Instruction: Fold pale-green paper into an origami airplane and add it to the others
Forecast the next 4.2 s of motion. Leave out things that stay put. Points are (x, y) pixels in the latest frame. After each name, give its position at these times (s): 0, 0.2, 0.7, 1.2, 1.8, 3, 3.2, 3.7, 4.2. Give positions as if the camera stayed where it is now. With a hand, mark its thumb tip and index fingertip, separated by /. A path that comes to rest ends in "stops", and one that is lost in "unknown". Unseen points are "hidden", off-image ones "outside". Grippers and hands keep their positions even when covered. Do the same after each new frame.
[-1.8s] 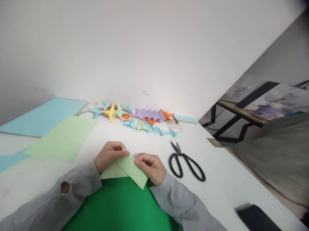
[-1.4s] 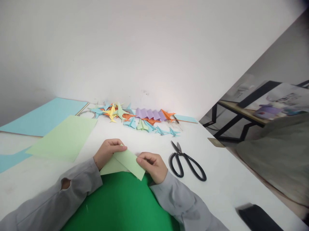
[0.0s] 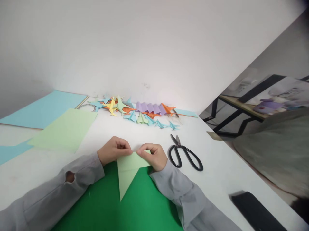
folded pale-green paper: (129, 168) (127, 171) (130, 159) (134, 137) (121, 131) (117, 129) (115, 128) (120, 127) (119, 127)
black-handled scissors: (182, 153) (182, 153) (182, 153) (182, 153) (182, 153) (166, 146) (153, 143) (153, 161) (151, 162)
left hand: (134, 153)/(130, 155) (135, 155)/(133, 158) (129, 145)/(127, 147) (126, 136)/(123, 139) (130, 136)/(126, 146) (129, 138)/(126, 140) (128, 137)/(126, 140) (127, 134)/(123, 139) (125, 133)/(120, 136)
right hand: (134, 152)/(138, 155) (133, 153)/(135, 157) (140, 144)/(142, 150) (148, 138)/(149, 144) (138, 146)/(142, 158) (165, 149)/(165, 139) (158, 146)/(150, 137) (164, 146)/(139, 148) (158, 145)/(135, 150)

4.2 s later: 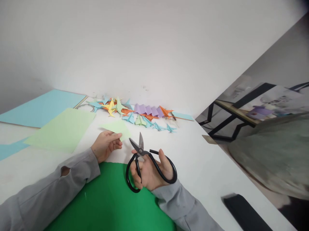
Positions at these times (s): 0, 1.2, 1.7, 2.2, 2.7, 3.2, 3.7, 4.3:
folded pale-green paper: (117, 128) (115, 132) (115, 132) (113, 132) (111, 130) (108, 127) (109, 128) (113, 131)
left hand: (123, 134)/(118, 137) (130, 142)/(132, 145) (129, 142)/(133, 144) (128, 142)/(131, 144) (123, 140)/(124, 142) (121, 137)/(122, 138) (122, 137)/(125, 134) (127, 143)/(127, 146)
right hand: (155, 147)/(132, 151) (156, 148)/(130, 143) (158, 147)/(129, 143) (156, 146)/(128, 143) (159, 146)/(131, 141) (159, 146)/(133, 142) (156, 147)/(131, 144) (157, 146)/(130, 144)

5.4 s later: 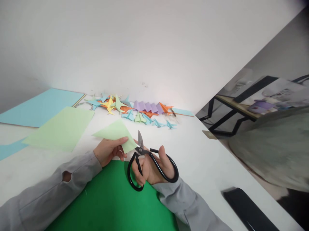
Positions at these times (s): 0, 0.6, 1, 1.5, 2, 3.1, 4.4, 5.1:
right hand: (160, 141)/(129, 140) (159, 141)/(131, 139) (159, 142)/(130, 139) (159, 141)/(130, 139) (160, 141)/(132, 139) (158, 141)/(130, 141) (161, 140)/(126, 147) (161, 141)/(129, 144)

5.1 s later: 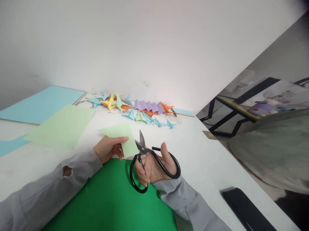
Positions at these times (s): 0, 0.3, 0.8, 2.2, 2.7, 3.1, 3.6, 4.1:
folded pale-green paper: (121, 133) (123, 135) (123, 134) (124, 136) (127, 141) (127, 140) (126, 139) (127, 142)
left hand: (129, 138)/(130, 139) (131, 140)/(134, 142) (131, 139)/(136, 140) (129, 137)/(132, 140) (132, 142)/(137, 142) (131, 139)/(135, 140) (130, 138)/(136, 137) (131, 140)/(136, 138)
right hand: (161, 140)/(129, 142) (160, 141)/(128, 145) (161, 140)/(131, 139) (163, 139)/(132, 138) (161, 140)/(132, 139) (161, 140)/(132, 139) (163, 139)/(132, 137) (163, 139)/(133, 136)

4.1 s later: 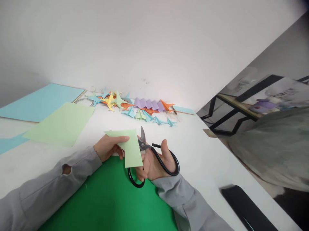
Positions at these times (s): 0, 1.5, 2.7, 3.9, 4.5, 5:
black-handled scissors: (151, 157) (151, 156) (152, 156) (150, 156) (149, 156) (155, 151)
left hand: (130, 138)/(136, 136) (130, 139)/(136, 135) (130, 139)/(136, 134) (128, 133)/(131, 131) (128, 133)/(129, 135) (126, 131)/(125, 131)
right hand: (163, 137)/(132, 134) (164, 137)/(134, 133) (165, 137)/(134, 134) (164, 137)/(133, 133) (162, 137)/(133, 134) (165, 136)/(144, 131)

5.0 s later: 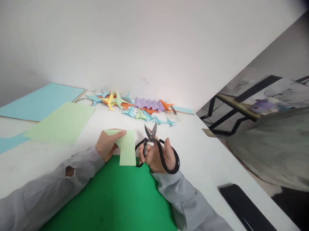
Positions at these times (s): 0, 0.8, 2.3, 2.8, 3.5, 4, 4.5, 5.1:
folded pale-green paper: (124, 140) (127, 141) (140, 145) (139, 147) (138, 146) (138, 145) stops
black-handled scissors: (155, 150) (162, 141) (169, 142) stops
left hand: (127, 131)/(126, 130) (130, 138)/(128, 131) (134, 146)/(135, 136) (129, 148)/(133, 141) unknown
right hand: (165, 135)/(144, 130) (160, 145)/(163, 139) (148, 143)/(148, 146) (147, 143)/(148, 148) (146, 143)/(147, 147) (147, 141)/(147, 145) (147, 141)/(147, 145) (147, 144)/(145, 144)

